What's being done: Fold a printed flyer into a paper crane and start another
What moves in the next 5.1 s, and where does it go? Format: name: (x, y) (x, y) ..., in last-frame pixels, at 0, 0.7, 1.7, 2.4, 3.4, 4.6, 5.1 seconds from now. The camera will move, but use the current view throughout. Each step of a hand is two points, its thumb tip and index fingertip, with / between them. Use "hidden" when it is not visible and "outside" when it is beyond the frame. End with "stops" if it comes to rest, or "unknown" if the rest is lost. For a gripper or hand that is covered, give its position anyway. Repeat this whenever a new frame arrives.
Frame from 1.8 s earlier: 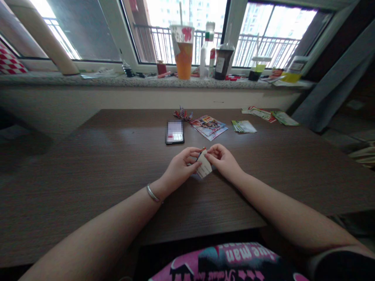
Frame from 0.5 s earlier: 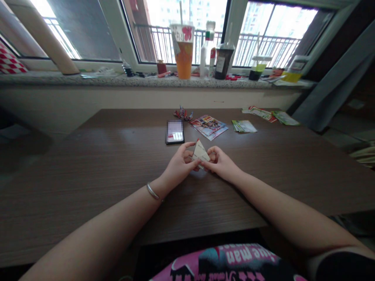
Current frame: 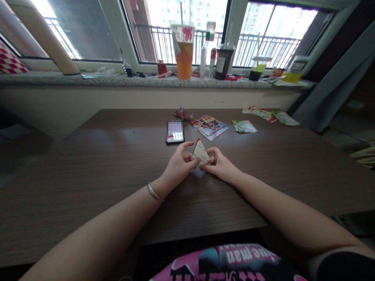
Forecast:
folded printed flyer: (200, 153) (200, 156) (200, 163) (201, 164) (200, 164) (201, 165) (197, 164)
left hand: (202, 159)/(194, 145) (200, 158)/(197, 148) (197, 163)/(197, 156) (200, 167)/(198, 164) (203, 171)/(198, 154) (197, 168)/(199, 160) (196, 166)/(194, 160)
right hand: (199, 168)/(206, 156) (202, 159)/(206, 154) (203, 163)/(204, 158) (203, 163)/(198, 158) (201, 166)/(197, 154) (204, 162)/(201, 155) (201, 172)/(201, 166)

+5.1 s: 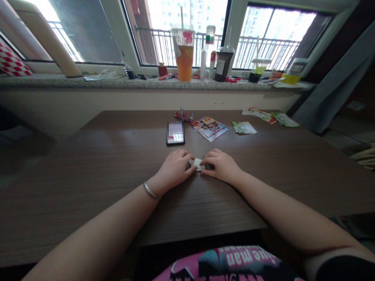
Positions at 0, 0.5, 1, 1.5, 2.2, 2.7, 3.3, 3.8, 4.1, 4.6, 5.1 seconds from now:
left hand: (195, 167)/(194, 161) (192, 166)/(191, 165) (192, 165)/(190, 166) (191, 164)/(192, 163) (192, 165)/(194, 164) (193, 164)/(190, 167) (195, 165)/(194, 167) (193, 166)/(191, 168) (188, 164)/(185, 166) (187, 164)/(186, 166) (192, 166)/(190, 167)
right hand: (201, 172)/(201, 166) (205, 168)/(206, 167) (208, 164)/(208, 166) (208, 164)/(208, 163) (208, 165)/(207, 165) (207, 164)/(207, 166) (204, 164)/(205, 166) (206, 165)/(208, 168) (211, 166)/(212, 168) stops

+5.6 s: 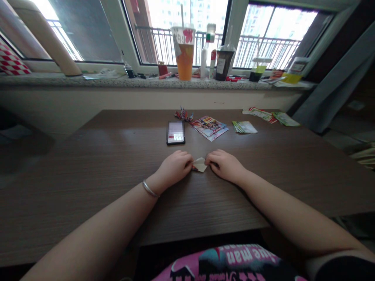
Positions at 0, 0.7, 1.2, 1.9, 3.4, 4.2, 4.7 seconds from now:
left hand: (191, 163)/(190, 167) (197, 160)/(195, 164) (195, 166)/(193, 165) (192, 165)/(194, 168) (194, 167)/(198, 167) (197, 171)/(200, 168) (197, 169)/(197, 166)
right hand: (212, 164)/(207, 166) (207, 162)/(207, 162) (207, 165)/(209, 165) (210, 165)/(211, 167) (208, 168)/(208, 168) (207, 171)/(206, 169) (211, 164)/(210, 165)

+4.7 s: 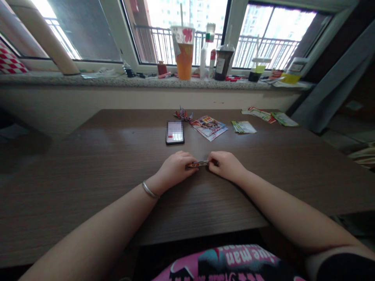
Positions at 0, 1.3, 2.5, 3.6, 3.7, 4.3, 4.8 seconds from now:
folded printed flyer: (200, 164) (199, 159) (204, 155) stops
left hand: (196, 169)/(197, 166) (202, 163)/(202, 164) (199, 166)/(202, 154) (203, 178)/(210, 165) stops
right hand: (210, 164)/(210, 165) (203, 159)/(205, 162) (207, 159)/(209, 155) (210, 160)/(207, 159) (209, 160)/(206, 157) (208, 156)/(206, 150) (207, 157)/(202, 149)

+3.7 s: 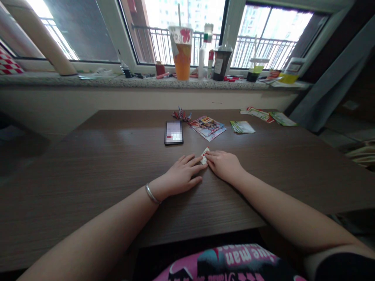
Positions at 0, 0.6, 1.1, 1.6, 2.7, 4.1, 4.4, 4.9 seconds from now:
folded printed flyer: (204, 157) (204, 158) (203, 158) (202, 159) (203, 158) (199, 161) stops
left hand: (202, 179)/(208, 166) (201, 180)/(208, 166) (201, 179)/(208, 165) (200, 178)/(202, 162) (196, 169)/(203, 163) (194, 165)/(197, 156) (194, 165)/(196, 161) (194, 165)/(197, 163)
right hand: (208, 160)/(205, 157) (207, 157)/(205, 151) (206, 158)/(200, 149) (206, 157)/(202, 154) (202, 169)/(206, 157) (205, 163)/(201, 156) (206, 163)/(202, 159) (204, 163)/(203, 163)

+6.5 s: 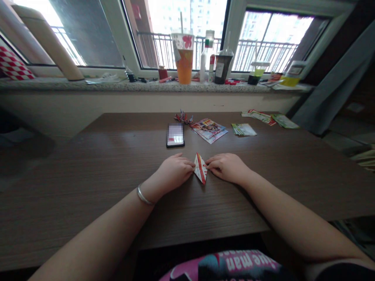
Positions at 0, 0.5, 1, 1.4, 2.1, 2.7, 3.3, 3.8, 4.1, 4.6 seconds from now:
folded printed flyer: (200, 168) (200, 167) (199, 169) (199, 169) (201, 165) (206, 170) (203, 172) (204, 175) (201, 172) (201, 171)
left hand: (193, 172)/(195, 174) (193, 173)/(198, 170) (194, 171)/(195, 160) (195, 173)/(194, 164) (194, 166)/(198, 163) (194, 169)/(200, 172) (196, 175)/(203, 175) (198, 177)/(201, 178) (198, 174)/(197, 173) (198, 172)/(197, 171)
right hand: (210, 169)/(206, 170) (204, 174)/(201, 165) (207, 175)/(199, 163) (210, 171)/(200, 164) (213, 165)/(205, 165) (210, 175)/(203, 168) (208, 172)/(202, 166) (208, 168)/(208, 170) (204, 169)/(209, 170) (203, 170)/(209, 168)

